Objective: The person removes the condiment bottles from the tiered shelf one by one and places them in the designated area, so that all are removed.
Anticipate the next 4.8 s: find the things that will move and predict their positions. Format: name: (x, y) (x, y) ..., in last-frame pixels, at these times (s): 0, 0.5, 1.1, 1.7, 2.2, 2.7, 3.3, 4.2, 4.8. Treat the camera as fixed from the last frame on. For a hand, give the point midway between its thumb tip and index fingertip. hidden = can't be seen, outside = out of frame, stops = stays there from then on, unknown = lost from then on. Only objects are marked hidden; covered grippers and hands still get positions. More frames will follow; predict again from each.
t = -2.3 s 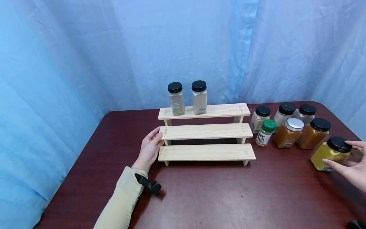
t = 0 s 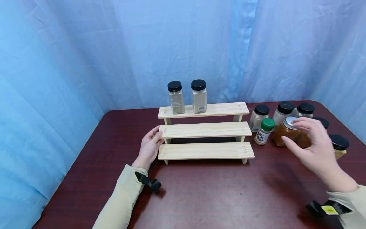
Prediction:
black-lidded square jar of off-white powder: (199, 97) (199, 97) (199, 97) (199, 97) (199, 97) (198, 97) (199, 97) (205, 98) (222, 119)
right hand: (289, 129) (248, 122) (223, 103) (206, 92) (197, 92) (198, 92) (199, 94) (206, 96) (225, 116)

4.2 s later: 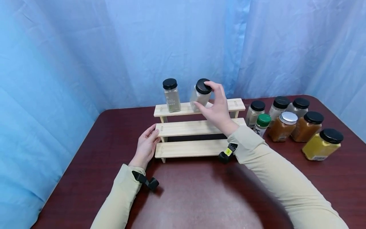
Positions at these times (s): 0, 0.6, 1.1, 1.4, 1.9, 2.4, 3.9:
black-lidded square jar of off-white powder: (201, 95) (219, 116) (240, 133) (257, 139) (284, 145) (289, 146) (292, 144)
right hand: (202, 93) (221, 113) (243, 128) (259, 136) (286, 143) (291, 143) (297, 133)

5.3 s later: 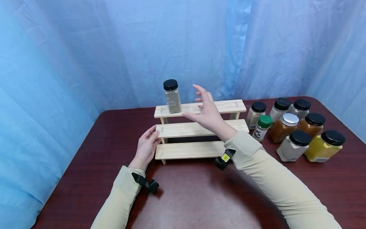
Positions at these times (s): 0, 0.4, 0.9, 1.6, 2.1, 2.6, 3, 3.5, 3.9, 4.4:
black-lidded square jar of grey-beige powder: (172, 97) (172, 97) (172, 96) (172, 96) (172, 97) (177, 102) (189, 109) (203, 125) (227, 136) (264, 142)
right hand: (191, 100) (183, 95) (173, 93) (172, 92) (173, 93) (178, 99) (192, 107) (209, 123) (232, 133) (265, 137)

